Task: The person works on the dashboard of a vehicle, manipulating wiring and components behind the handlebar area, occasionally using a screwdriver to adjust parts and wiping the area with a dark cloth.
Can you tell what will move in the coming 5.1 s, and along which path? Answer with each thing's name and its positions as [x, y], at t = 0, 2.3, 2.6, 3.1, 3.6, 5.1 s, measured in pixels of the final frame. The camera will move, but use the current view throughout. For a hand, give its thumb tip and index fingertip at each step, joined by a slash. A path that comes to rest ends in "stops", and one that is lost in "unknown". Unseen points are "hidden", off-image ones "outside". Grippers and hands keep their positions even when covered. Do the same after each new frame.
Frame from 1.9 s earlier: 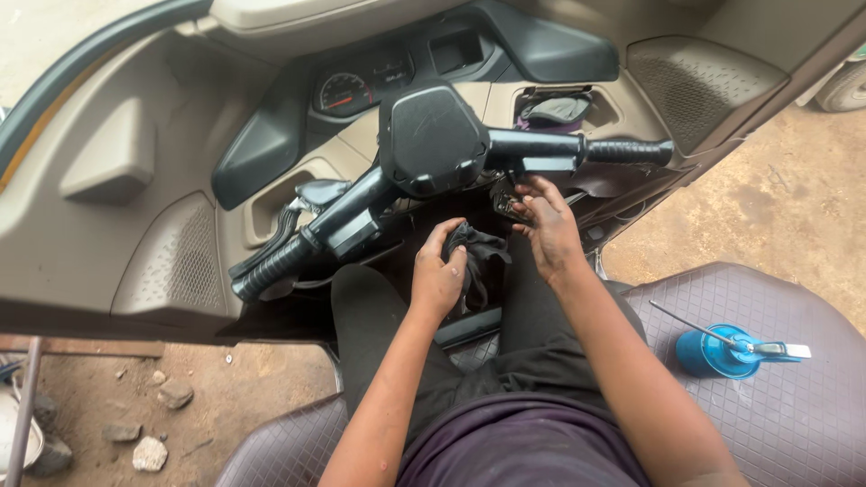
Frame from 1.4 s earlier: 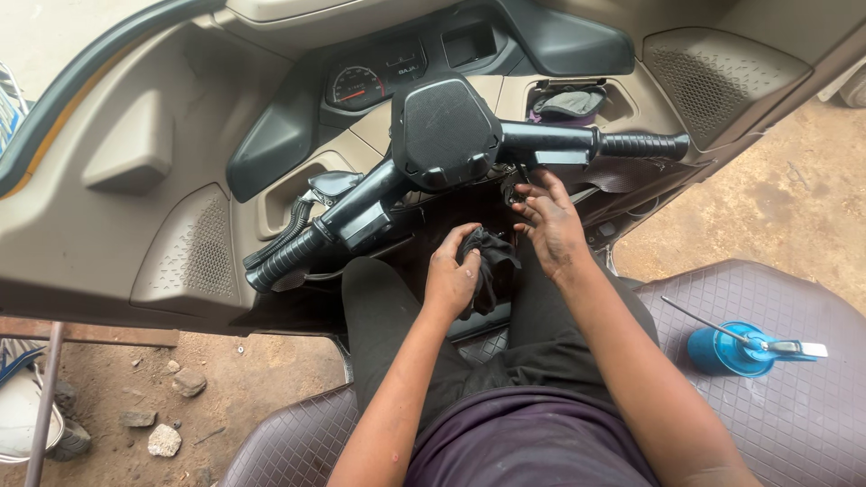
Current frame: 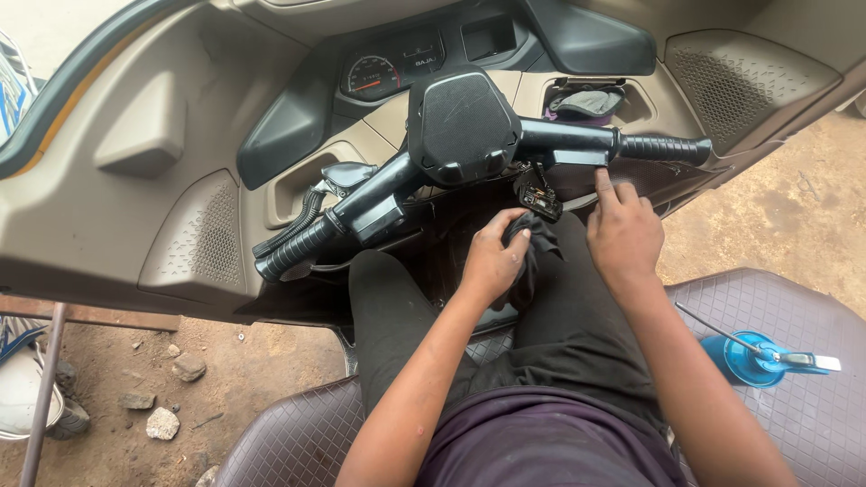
dark cloth: [536, 253] outside [618, 213] [639, 211] [587, 157] [595, 164]
black switch housing with red button: [539, 196] [575, 192] [578, 189] [573, 190] [564, 185] [561, 184]
left hand: [525, 233]/[527, 215] [563, 172]/[547, 191] [570, 176]/[553, 183] [564, 179]/[549, 185] [569, 186]/[570, 185] [537, 175]/[554, 189]
right hand: [598, 210]/[601, 171] outside [623, 204]/[627, 204] [642, 174]/[664, 169] [588, 189]/[593, 167] [592, 191]/[589, 182]

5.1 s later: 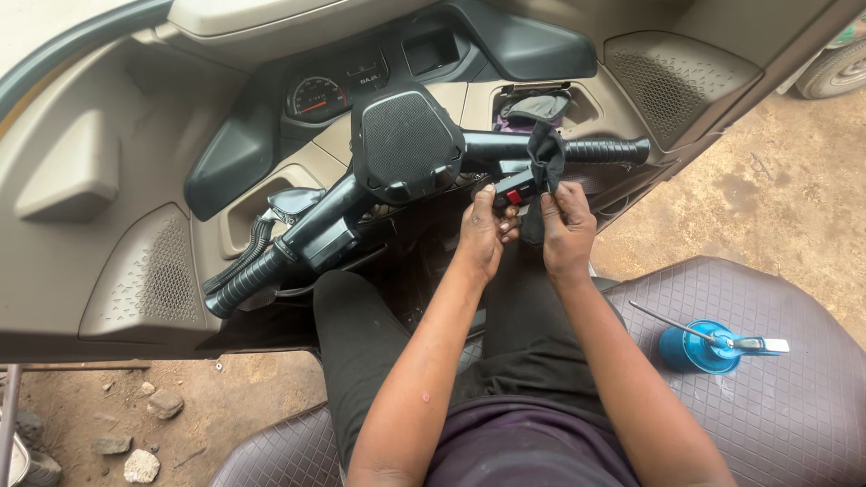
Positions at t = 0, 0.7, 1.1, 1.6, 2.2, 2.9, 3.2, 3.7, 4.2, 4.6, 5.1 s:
dark cloth: [544, 169] [553, 207] [551, 179] [536, 168] [539, 184] [538, 232] [533, 221] [528, 206] [482, 221] [472, 209] [497, 210]
left hand: [489, 184]/[508, 196] [483, 182]/[499, 195] [493, 183]/[507, 193] [504, 183]/[515, 191] [514, 185]/[522, 195] [503, 178]/[513, 184] [497, 176]/[513, 185] [494, 173]/[508, 182] [460, 207]/[470, 207] [464, 206]/[469, 202] [483, 189]/[485, 186]
right hand: [544, 196]/[540, 188] [562, 202]/[556, 196] [542, 209]/[543, 186] [536, 203]/[537, 173] [543, 204]/[539, 175] [526, 198]/[527, 163] [533, 175]/[529, 153] [541, 194]/[533, 150] stops

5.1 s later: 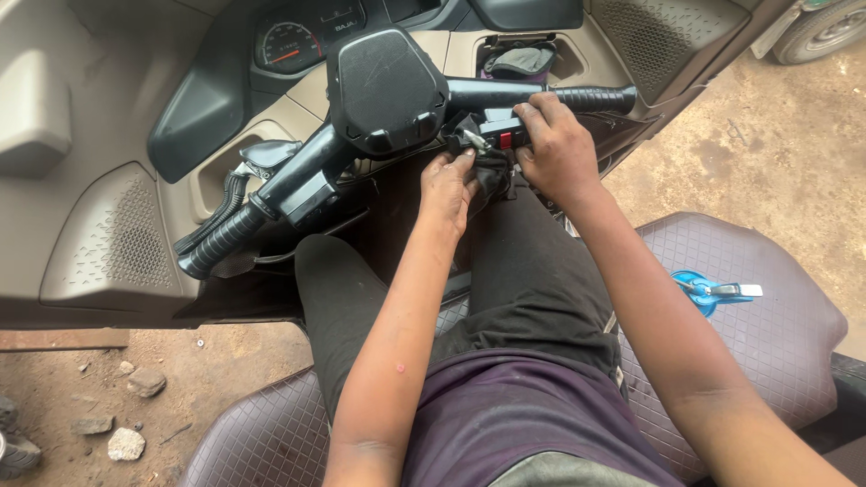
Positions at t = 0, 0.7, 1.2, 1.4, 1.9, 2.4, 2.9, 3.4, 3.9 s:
dark cloth: [484, 173] [483, 164] [470, 169] [478, 137] [498, 113] [509, 172] [522, 178] [534, 153] [531, 139]
black switch housing with red button: [503, 137] [510, 138] [511, 141] [513, 140] hidden hidden hidden [532, 136] hidden
left hand: [470, 152]/[472, 149] [482, 149]/[481, 142] [450, 157]/[445, 155] [491, 150]/[486, 143] [491, 152]/[515, 119] [504, 146]/[516, 115] [498, 150]/[511, 129] [511, 178]/[516, 118] [489, 156]/[505, 110]
right hand: [526, 150]/[519, 109] [530, 149]/[522, 110] [532, 154]/[526, 112] [528, 157]/[524, 113] [529, 149]/[525, 108] [529, 173]/[554, 136] [526, 184]/[528, 173] [552, 146]/[563, 134] [527, 129]/[576, 114]

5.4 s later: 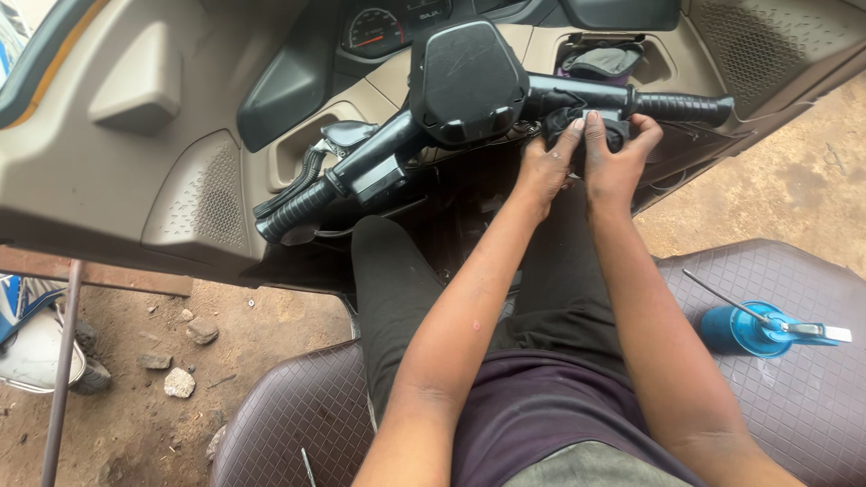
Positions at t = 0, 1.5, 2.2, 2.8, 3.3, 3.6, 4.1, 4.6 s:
dark cloth: [571, 129] [562, 111] [567, 116] [555, 136] [550, 162] [570, 180] [594, 206] [623, 161]
left hand: [580, 122]/[581, 132] [574, 126]/[573, 135] [572, 132]/[575, 134] [546, 152]/[565, 150] [575, 187]/[527, 145] [539, 173]/[520, 152] [569, 143]/[559, 134] [575, 133]/[563, 126]
right hand: [593, 115]/[627, 117] [608, 116]/[647, 98] [607, 119]/[639, 91] [621, 124]/[646, 97] [625, 137]/[658, 117] [619, 152]/[637, 133] [624, 181]/[611, 158] [611, 181]/[665, 121]

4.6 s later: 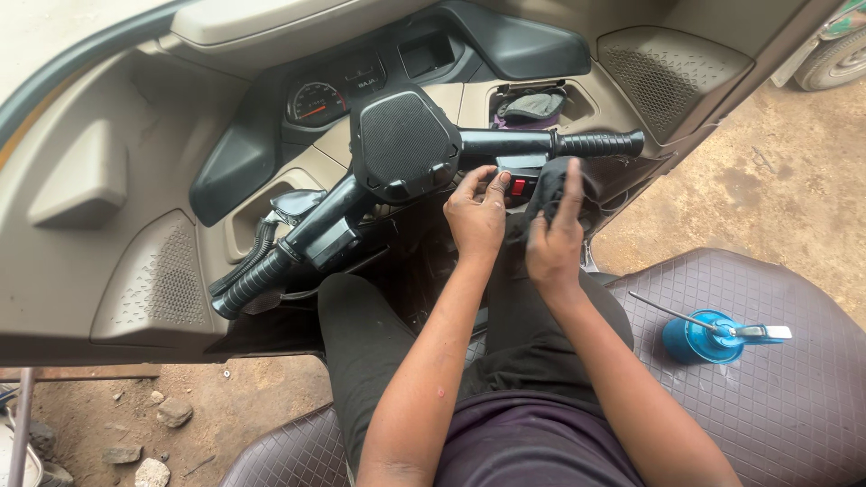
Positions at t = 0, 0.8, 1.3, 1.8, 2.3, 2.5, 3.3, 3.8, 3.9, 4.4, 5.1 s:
dark cloth: [548, 198] [542, 248] [549, 262] [549, 283] [609, 399] [650, 441] [673, 418] stops
left hand: [507, 173]/[496, 167] [500, 176]/[509, 182] [504, 175]/[494, 177] [511, 172]/[485, 169] [508, 167]/[477, 165] [507, 168]/[473, 166] [508, 165]/[493, 168] [494, 182]/[511, 120] [493, 183]/[509, 121] [494, 180]/[501, 121] [492, 185]/[493, 124]
right hand: [545, 215]/[579, 158] [565, 252]/[560, 221] [563, 279]/[574, 267] [551, 301]/[580, 305] [632, 427]/[652, 415] [669, 457]/[695, 446] [524, 189]/[517, 119] [525, 184]/[522, 121] [525, 184]/[522, 121] [543, 181]/[528, 121] [541, 159]/[526, 125]

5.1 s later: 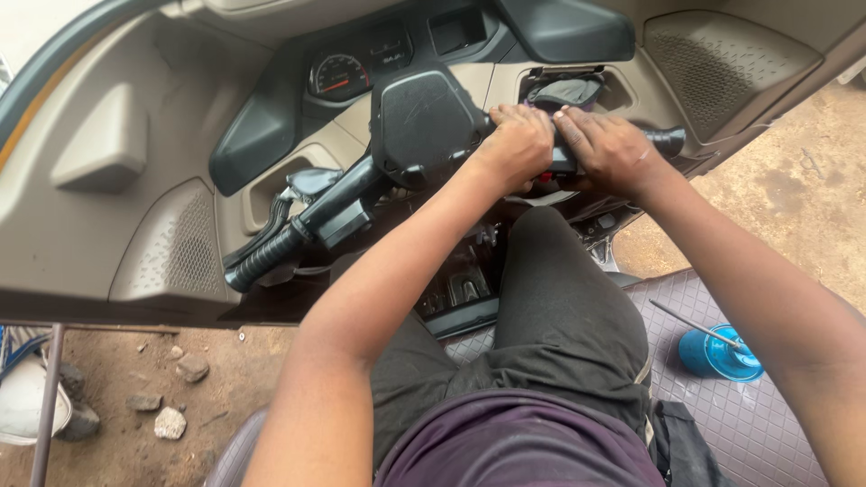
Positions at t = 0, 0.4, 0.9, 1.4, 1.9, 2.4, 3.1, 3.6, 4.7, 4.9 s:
small screw: hidden hidden hidden hidden hidden hidden [585, 191] [573, 189] [568, 183] [566, 180]
left hand: [518, 174]/[525, 109] [523, 186]/[533, 130] [529, 185]/[534, 123] [532, 174]/[543, 132] [531, 186]/[543, 132] [528, 184]/[535, 126] [523, 187]/[534, 130] [524, 182]/[535, 130] [524, 179]/[537, 123] [523, 178]/[535, 122]
right hand: [574, 151]/[561, 112] [571, 189]/[559, 121] [499, 46]/[473, 31] [478, 64]/[475, 55] [477, 60]/[471, 57] [521, 66]/[511, 57] [598, 192]/[605, 187] [568, 194]/[577, 200] [571, 183]/[577, 184] [566, 183]/[569, 186]

